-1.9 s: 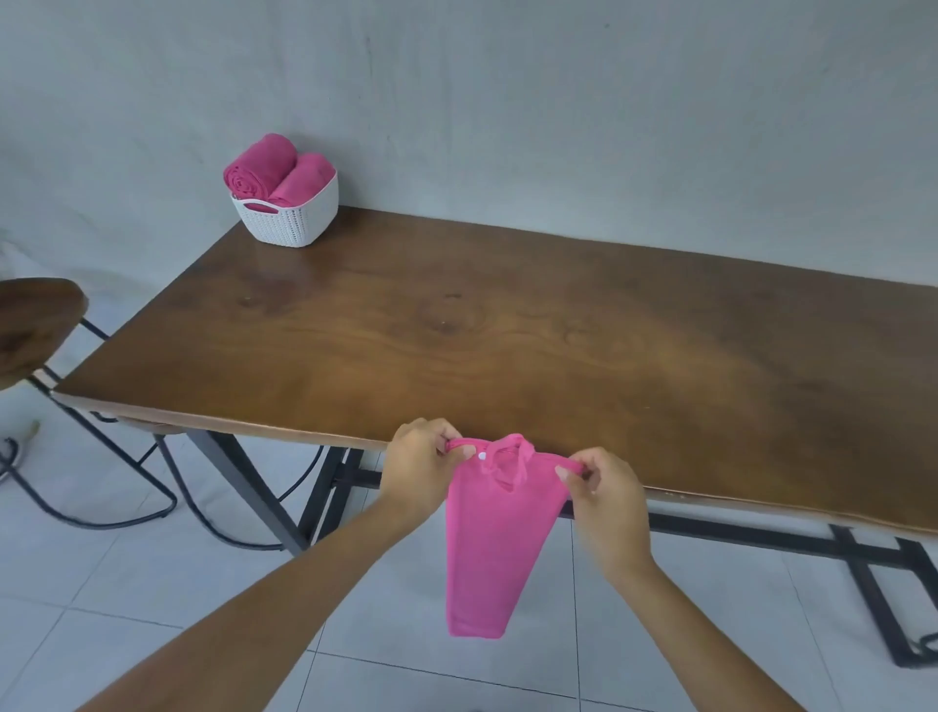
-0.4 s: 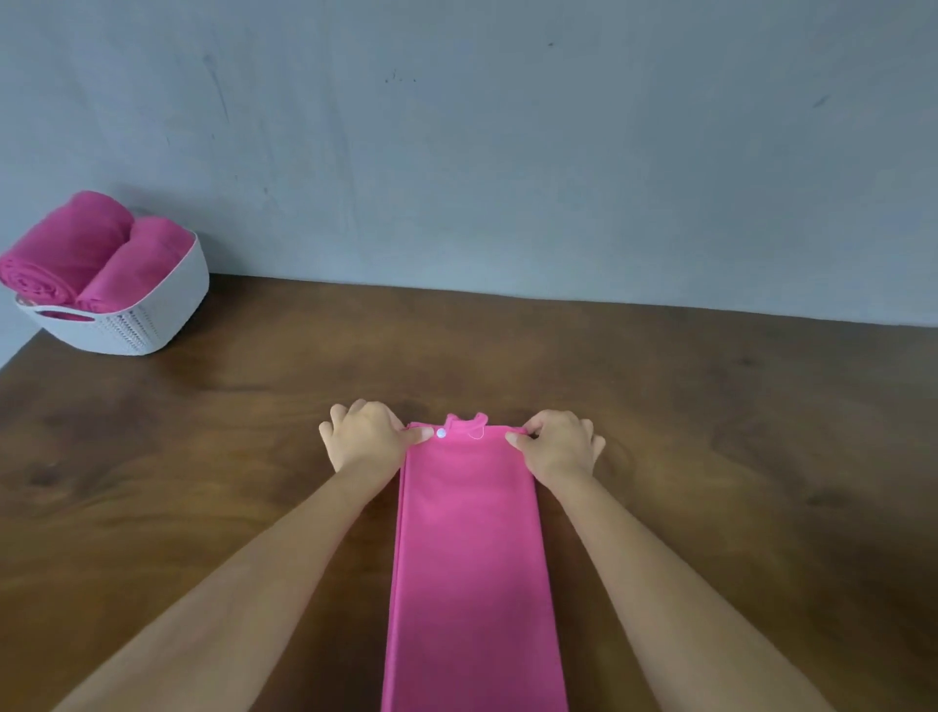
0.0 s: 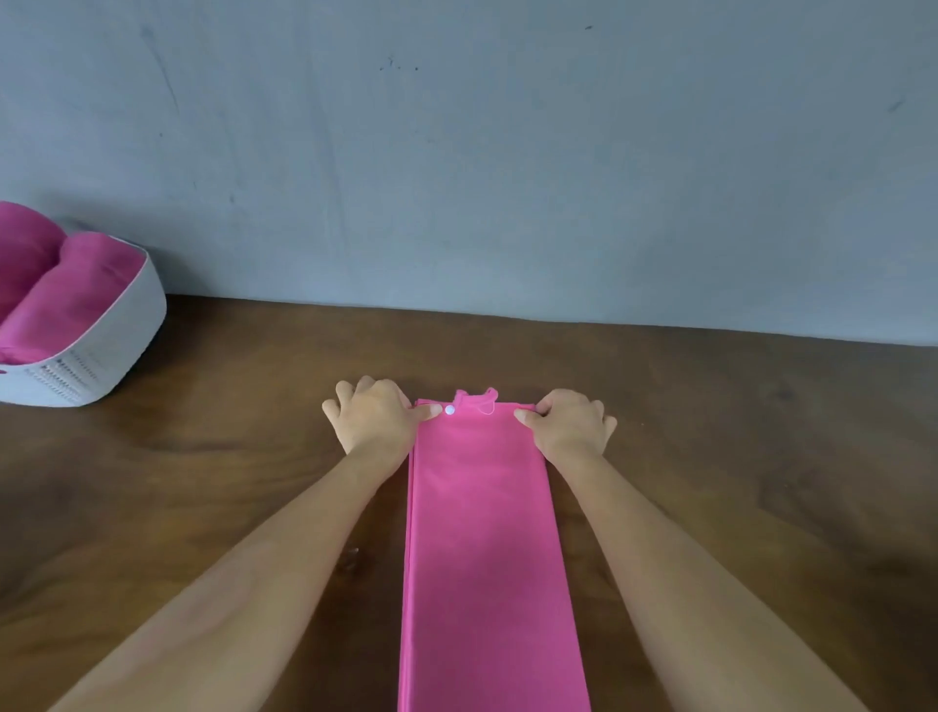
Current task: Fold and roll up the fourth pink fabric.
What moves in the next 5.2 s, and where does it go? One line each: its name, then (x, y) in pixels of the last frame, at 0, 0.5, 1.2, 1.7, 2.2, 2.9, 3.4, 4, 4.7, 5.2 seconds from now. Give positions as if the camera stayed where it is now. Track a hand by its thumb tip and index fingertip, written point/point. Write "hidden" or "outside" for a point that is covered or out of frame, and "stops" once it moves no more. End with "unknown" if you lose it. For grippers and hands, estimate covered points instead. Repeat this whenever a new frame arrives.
pink fabric with loop: (488, 587) (483, 482) (483, 481) (486, 543) (489, 577) (506, 585) (555, 550) (596, 530) (634, 548) (595, 533)
left hand: (442, 401)/(407, 426) (441, 329)/(411, 348) (439, 306)/(399, 327) (480, 345)/(449, 332) (535, 462)/(548, 422) (539, 449)/(538, 411) (532, 424)/(516, 390) (517, 437)/(478, 407) (610, 519)/(603, 466) (539, 498)/(539, 441)
right hand: (519, 405)/(532, 422) (511, 332)/(531, 352) (517, 341)/(531, 352) (538, 446)/(545, 463) (563, 602)/(565, 617) outside (772, 683)/outside (795, 520)/(839, 554) (719, 507)/(712, 504) (596, 509)/(620, 466)

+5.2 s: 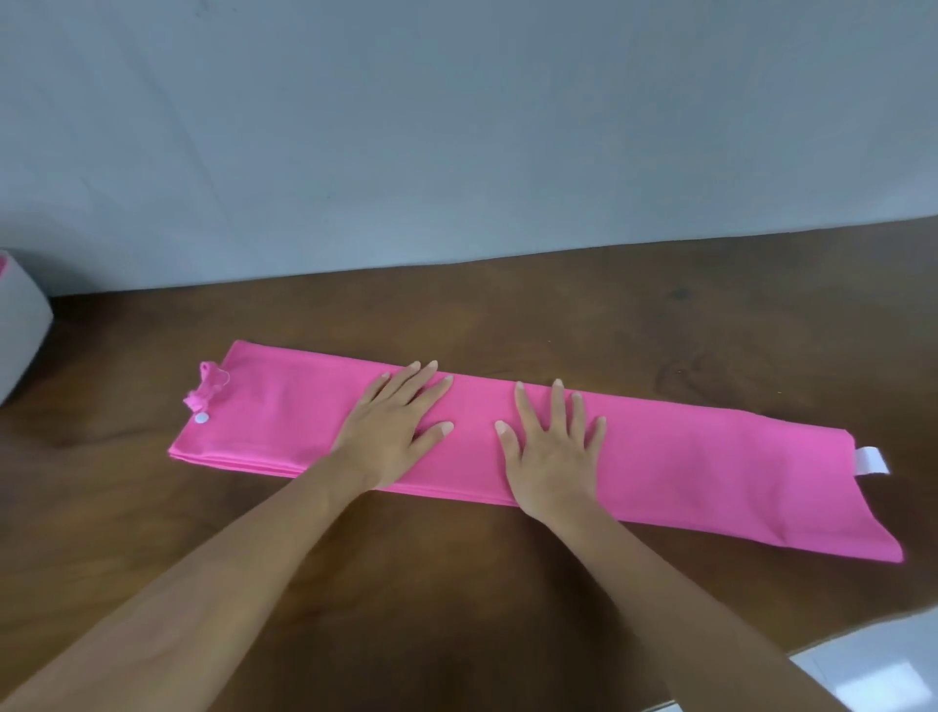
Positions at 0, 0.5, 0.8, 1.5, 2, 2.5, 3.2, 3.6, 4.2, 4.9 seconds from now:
left hand: (447, 421)/(447, 373) (301, 399)/(280, 350) (288, 390)/(250, 351) (493, 414)/(478, 368) (499, 420)/(479, 370) (505, 413)/(473, 373) (669, 456)/(618, 406) (656, 503)/(592, 455) (695, 618)/(608, 585) (778, 618)/(676, 638)
right hand: (503, 422)/(524, 381) (499, 420)/(520, 380) (496, 420)/(519, 379) (525, 425)/(549, 385) (683, 447)/(693, 401) (754, 450)/(744, 398) (824, 503)/(802, 433) (838, 495)/(808, 433) (846, 497)/(817, 428) (859, 502)/(799, 436)

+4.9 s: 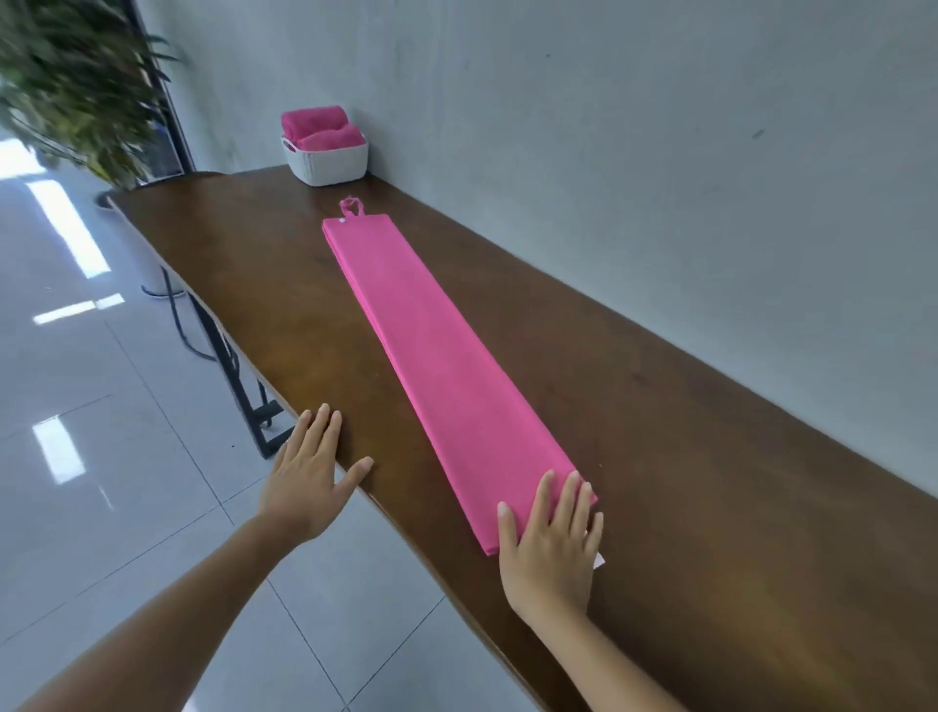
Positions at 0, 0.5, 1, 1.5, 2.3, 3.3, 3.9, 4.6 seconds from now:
pink fabric with loop: (418, 326) (424, 331) (430, 331) (428, 334) (426, 333) (427, 343) stops
left hand: (370, 452)/(333, 409) (524, 530)/(500, 493) (538, 529)/(534, 519) (541, 520)/(535, 517) (537, 532)/(517, 526) (503, 528)/(478, 550) (505, 545)/(501, 545) (505, 537)/(486, 543)
right hand: (506, 501)/(554, 474) (562, 546)/(570, 483) (575, 552)/(570, 505) (567, 538)/(562, 501) (568, 513)/(567, 499) (556, 515)/(581, 508) (555, 536)/(561, 518) (557, 522)/(558, 515)

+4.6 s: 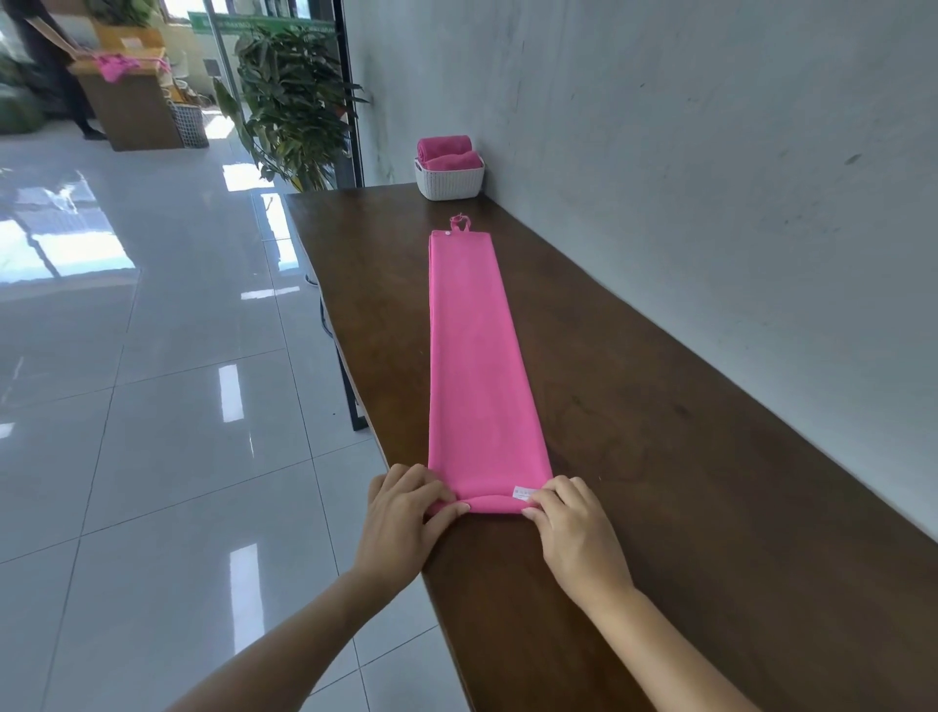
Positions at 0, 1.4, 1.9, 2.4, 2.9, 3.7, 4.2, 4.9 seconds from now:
left hand: (466, 500)/(453, 504) (474, 465)/(473, 470) (449, 474)/(444, 481) (466, 482)/(453, 488) (461, 452)/(446, 470) (443, 447)/(417, 455) (439, 463)/(432, 452) (440, 407)/(422, 412)
right hand: (528, 511)/(532, 505) (522, 480)/(536, 485) (509, 475)/(522, 495) (513, 463)/(525, 485) (511, 468)/(521, 469) (514, 445)/(527, 457) (514, 473)/(520, 460) (510, 407)/(523, 418)

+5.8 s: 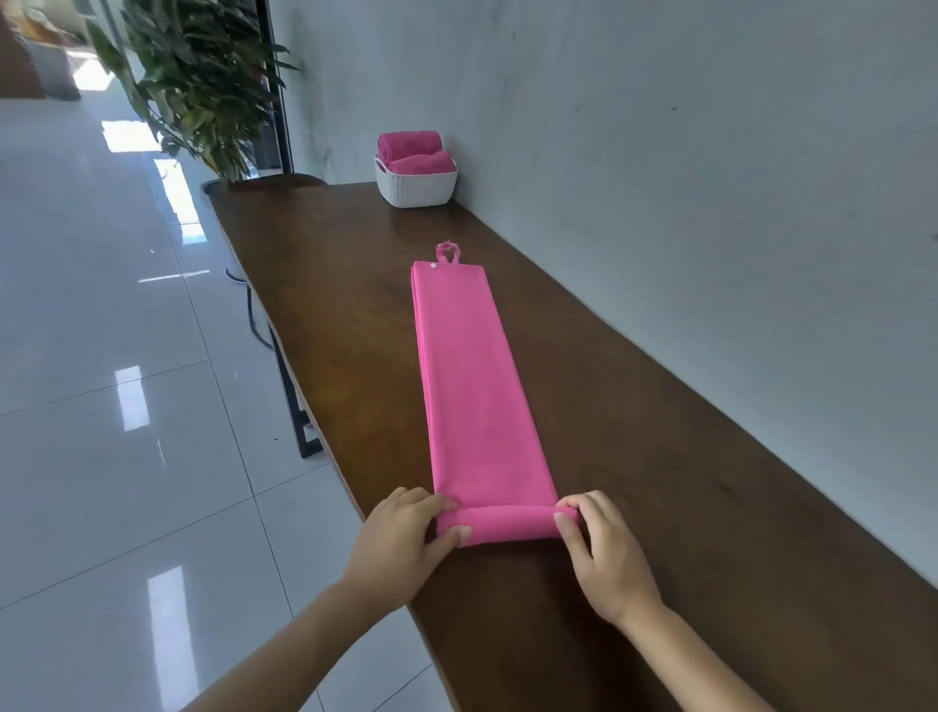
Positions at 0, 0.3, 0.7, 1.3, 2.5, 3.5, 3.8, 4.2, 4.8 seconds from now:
pink fabric with loop: (473, 404) (465, 394) (470, 389) (464, 382) (449, 373) (434, 373) (433, 370) (430, 381) (423, 391)
left hand: (469, 525)/(463, 504) (465, 493)/(443, 507) (465, 510)/(456, 477) (444, 456)/(434, 448) (413, 426)/(399, 418) (411, 432)/(404, 399) (404, 429)/(400, 390) (401, 429)/(396, 413) (393, 410)/(388, 406)
right hand: (561, 511)/(556, 513) (544, 475)/(557, 505) (541, 458)/(564, 481) (530, 448)/(538, 463) (486, 419)/(497, 421) (481, 397)/(497, 420) (480, 388)/(490, 403) (475, 432)/(483, 411) (476, 405)/(493, 439)

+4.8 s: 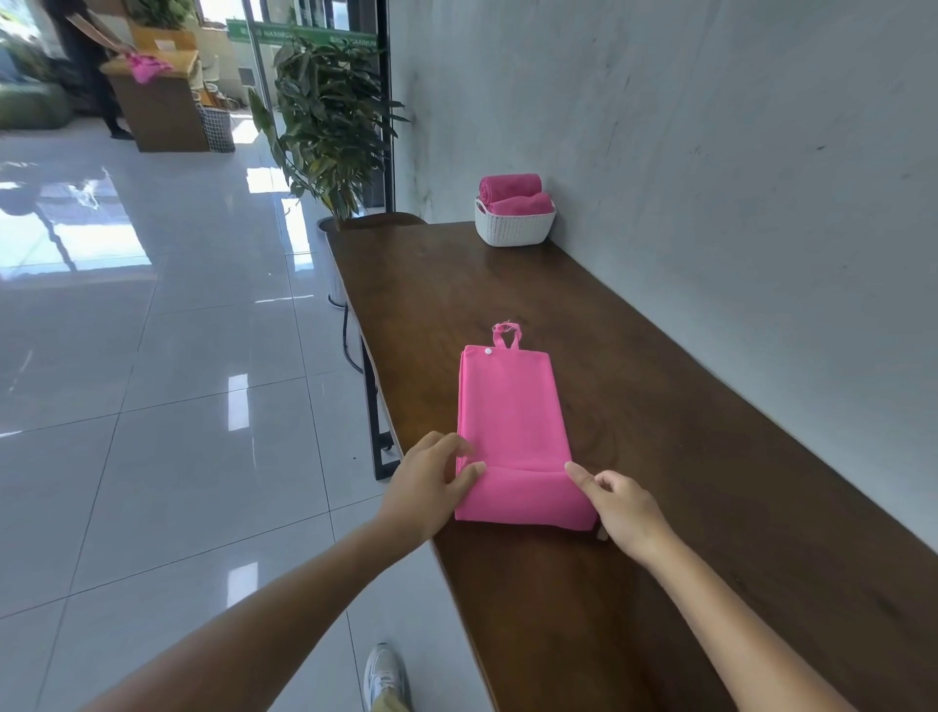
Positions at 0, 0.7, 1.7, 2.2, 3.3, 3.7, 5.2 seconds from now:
pink fabric with loop: (514, 440) (514, 428) (509, 452) (508, 443) (512, 456) (506, 442) (447, 443)
left hand: (483, 459)/(477, 453) (499, 480)/(494, 437) (489, 461)/(488, 439) (494, 482)/(494, 425) (487, 439)/(492, 422) (509, 475)/(506, 419) (486, 413)/(448, 378)
right hand: (572, 463)/(586, 503) (564, 435)/(573, 447) (546, 446)/(555, 469) (543, 422)/(558, 427) (541, 421)/(552, 442) (538, 407)/(547, 416) (488, 369)/(484, 383)

